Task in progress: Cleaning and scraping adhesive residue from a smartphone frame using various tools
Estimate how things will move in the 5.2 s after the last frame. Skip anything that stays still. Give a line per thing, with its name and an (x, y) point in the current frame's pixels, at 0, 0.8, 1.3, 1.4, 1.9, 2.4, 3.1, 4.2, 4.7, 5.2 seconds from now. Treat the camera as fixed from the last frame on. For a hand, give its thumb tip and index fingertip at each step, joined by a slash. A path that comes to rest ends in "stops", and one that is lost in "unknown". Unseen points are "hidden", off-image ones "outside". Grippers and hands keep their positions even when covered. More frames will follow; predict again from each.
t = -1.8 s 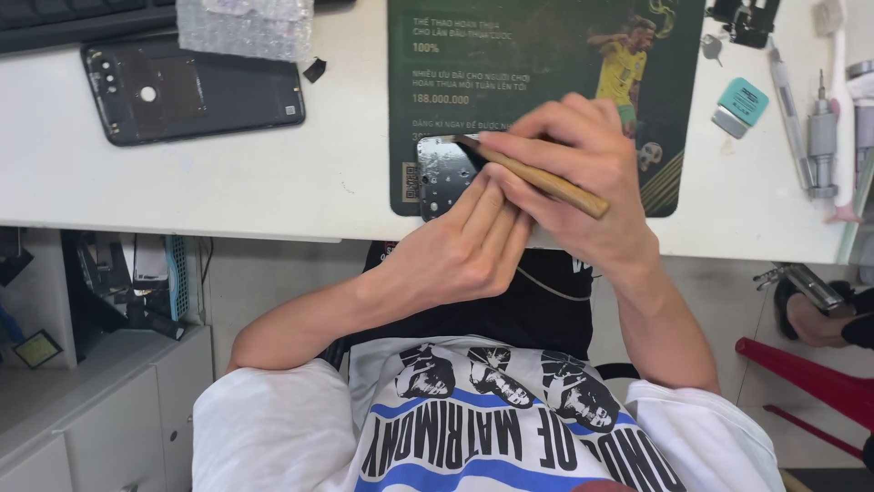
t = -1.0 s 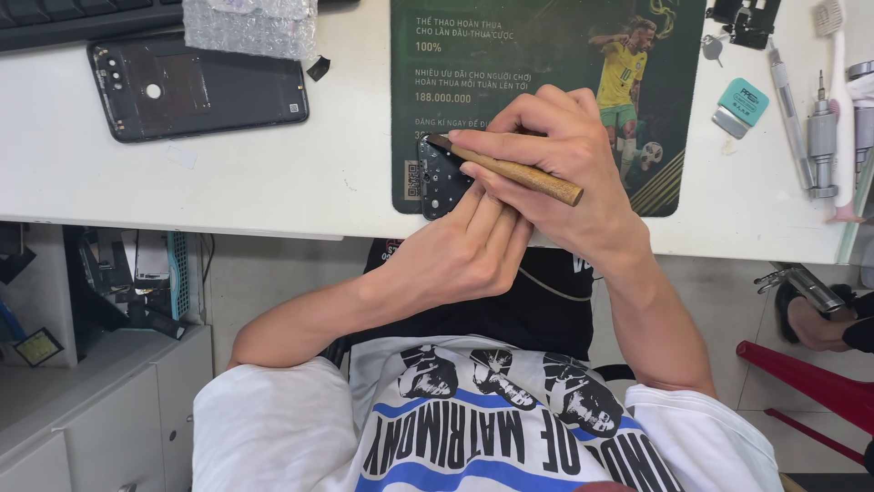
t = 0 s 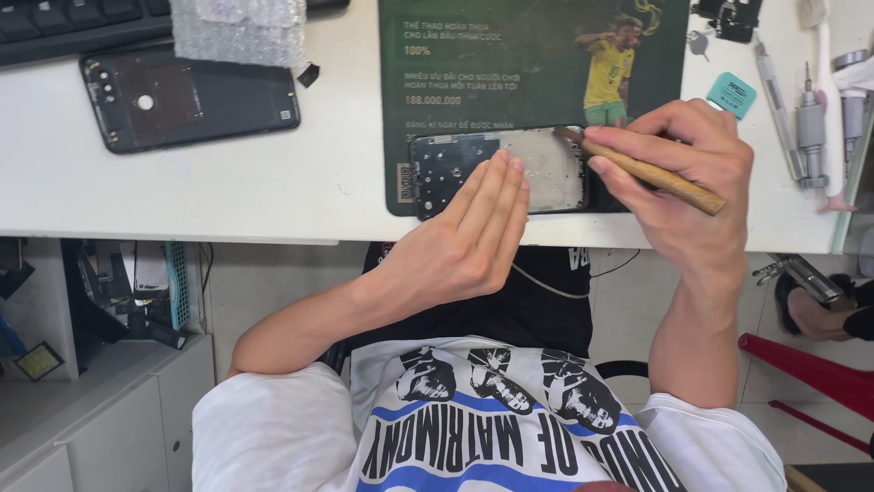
wooden-handled scraper knife: (640, 169) (640, 180) (633, 191) (625, 192) (637, 185) (658, 175) (625, 189) (590, 202) stops
right hand: (591, 150)/(594, 127) (601, 156)/(606, 135) (606, 160)/(606, 143) (604, 160)/(605, 144) (606, 156)/(606, 135) (614, 149)/(612, 128) (602, 159)/(602, 138) (583, 171)/(594, 147) stops

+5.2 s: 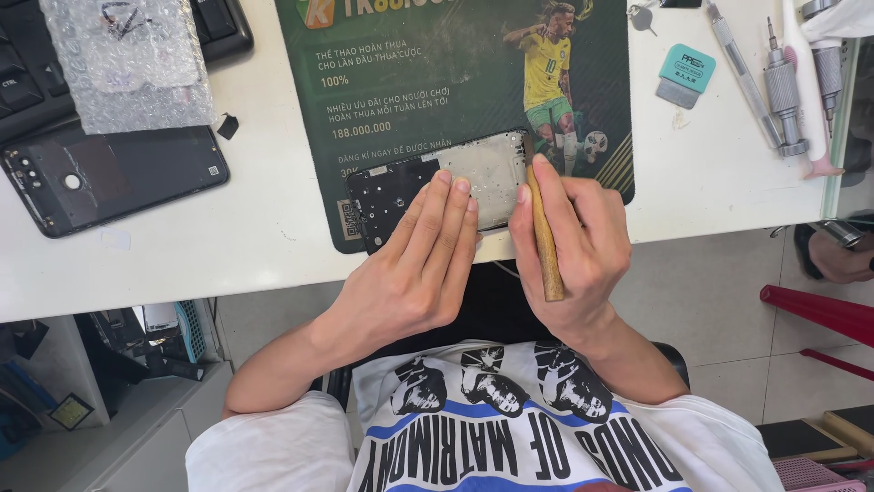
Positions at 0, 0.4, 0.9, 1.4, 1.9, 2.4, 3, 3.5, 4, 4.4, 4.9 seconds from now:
smartphone inner frame: (442, 190) (446, 189) (443, 191) (446, 193) (443, 194) (442, 196) (443, 195) (442, 196) (444, 196) (441, 198) (415, 206)
wooden-handled scraper knife: (541, 219) (593, 184) (595, 180) (582, 180) (600, 183) (565, 186) (594, 183) (579, 184) (594, 178) (535, 189) (463, 196)
left hand: (460, 248)/(474, 206) (461, 241)/(474, 204) (471, 237)/(474, 202) (459, 242)/(474, 206) (455, 245)/(471, 208) (454, 247)/(473, 208) (452, 248)/(470, 208) (453, 246)/(472, 209) (452, 247)/(471, 209) (451, 250)/(470, 208) (451, 247)/(457, 218)
right hand: (530, 188)/(537, 161) (546, 167)/(544, 139) (549, 163)/(544, 135) (540, 163)/(535, 135) (553, 162)/(549, 135) (526, 168)/(520, 138) (541, 159)/(538, 136) (537, 166)/(531, 141) (540, 162)/(535, 140) (487, 176)/(478, 156) (420, 197)/(397, 179)

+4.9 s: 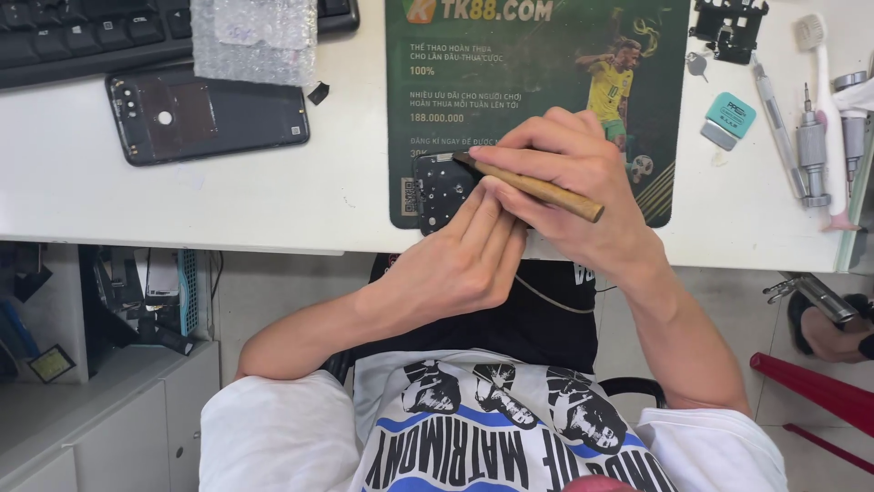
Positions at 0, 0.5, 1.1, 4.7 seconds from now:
smartphone inner frame: (478, 190) (466, 194) (495, 188) (547, 188)
wooden-handled scraper knife: (529, 184) (478, 187) (640, 183) (709, 138)
left hand: (506, 232)/(513, 208) (501, 233)/(512, 212) (506, 236)/(525, 200) (541, 218)/(553, 199)
right hand: (490, 180)/(470, 161) (470, 173)/(457, 161) (613, 150)/(628, 121) (851, 58)/(770, 67)

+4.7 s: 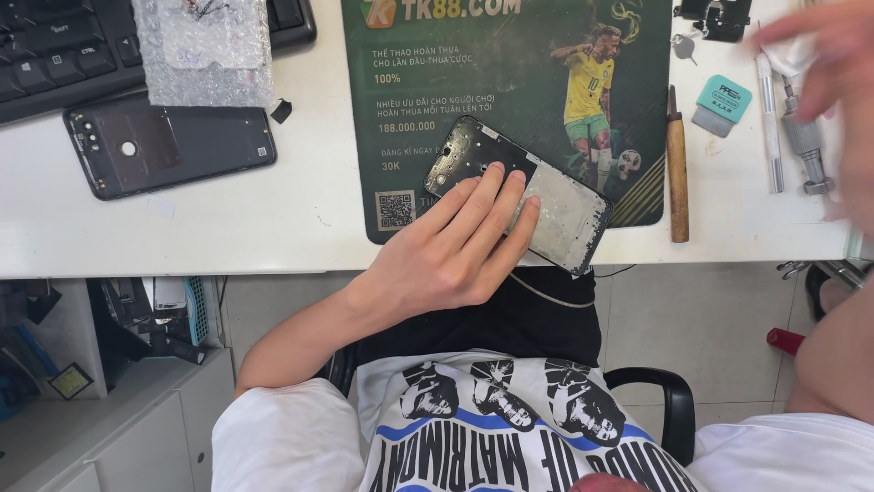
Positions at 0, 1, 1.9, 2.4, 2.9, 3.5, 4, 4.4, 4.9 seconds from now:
curved metal tweezers: hidden (556, 120) (596, 96) (563, 131) (557, 144) (539, 149) (536, 146) (532, 142) (528, 146)
right hand: (847, 31)/(759, 43) (517, 132)/(509, 137) (557, 123)/(550, 80) (529, 132)/(530, 127) (519, 136)/(519, 136) (512, 130)/(505, 134) (505, 131)/(500, 133) (497, 126)/(495, 131) (497, 125)/(491, 134)

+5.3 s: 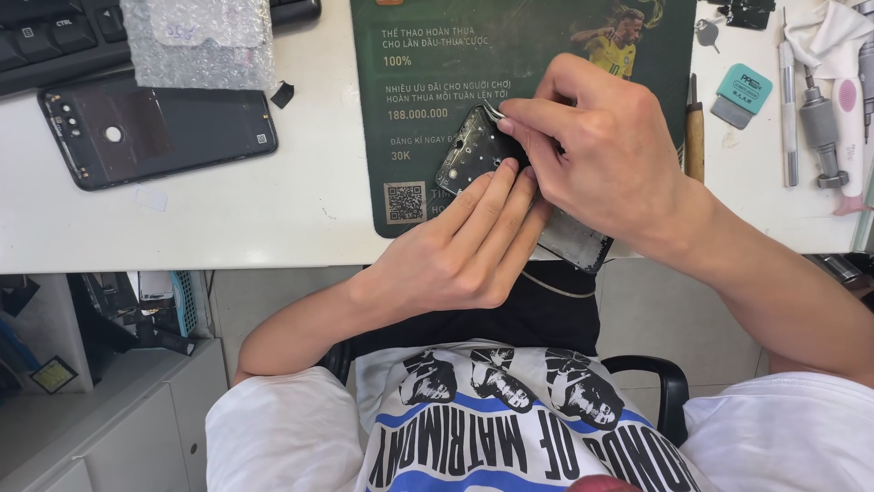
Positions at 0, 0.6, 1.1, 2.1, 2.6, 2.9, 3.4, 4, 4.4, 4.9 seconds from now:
smartphone inner frame: (527, 189) (530, 191) (530, 190) (523, 194) (522, 194) (521, 194) (520, 195) (519, 194) (523, 197) (484, 212)
curved metal tweezers: (544, 134) (543, 121) (544, 113) (545, 101) (554, 116) (550, 121) (552, 127) (552, 137) (550, 102) (552, 97)
left hand: (525, 228)/(540, 193) (524, 226)/(544, 194) (516, 232)/(542, 198) (512, 229)/(534, 204) (511, 231)/(534, 204) (512, 229)/(534, 204) (512, 229)/(532, 204) (513, 229)/(531, 204) (511, 237)/(531, 207) (477, 222)/(499, 205)
right hand: (511, 108)/(506, 120) (503, 103)/(499, 107) (502, 102)/(500, 103) (520, 77)/(506, 90) (519, 103)/(517, 110) (513, 102)/(512, 109) (521, 110)/(514, 115) (522, 117)/(515, 124) (506, 96)/(507, 100) (531, 80)/(519, 97)

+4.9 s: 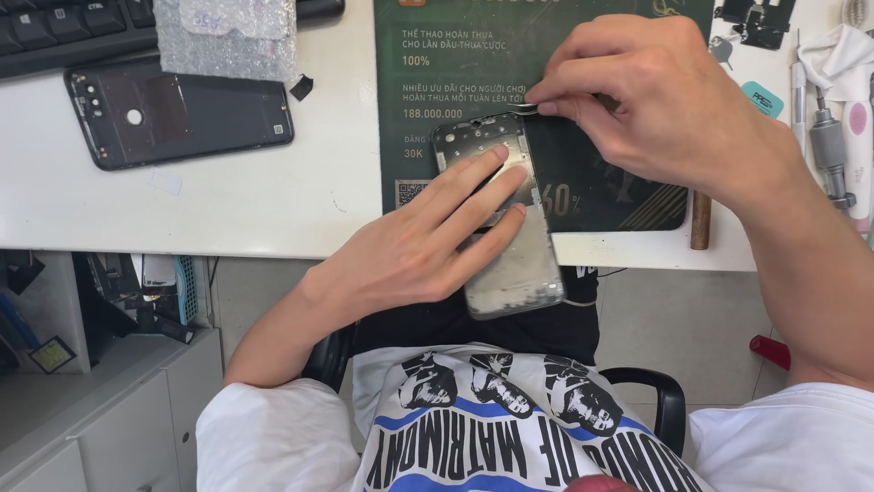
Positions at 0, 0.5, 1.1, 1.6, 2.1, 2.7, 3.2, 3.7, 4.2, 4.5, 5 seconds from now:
curved metal tweezers: (569, 107) (573, 109) (565, 110) (563, 109) (541, 119) (559, 110) (567, 116) (556, 121) (553, 113) (523, 118) (522, 115)
right hand: (550, 89)/(538, 104) (547, 97)/(542, 107) (532, 101)/(532, 107) (531, 101)/(528, 108) (510, 102)/(506, 110) (529, 101)/(522, 108) (531, 108)/(528, 111) (524, 109)/(521, 112) (519, 102)/(511, 107) (490, 107)/(479, 107) (491, 106)/(480, 106)

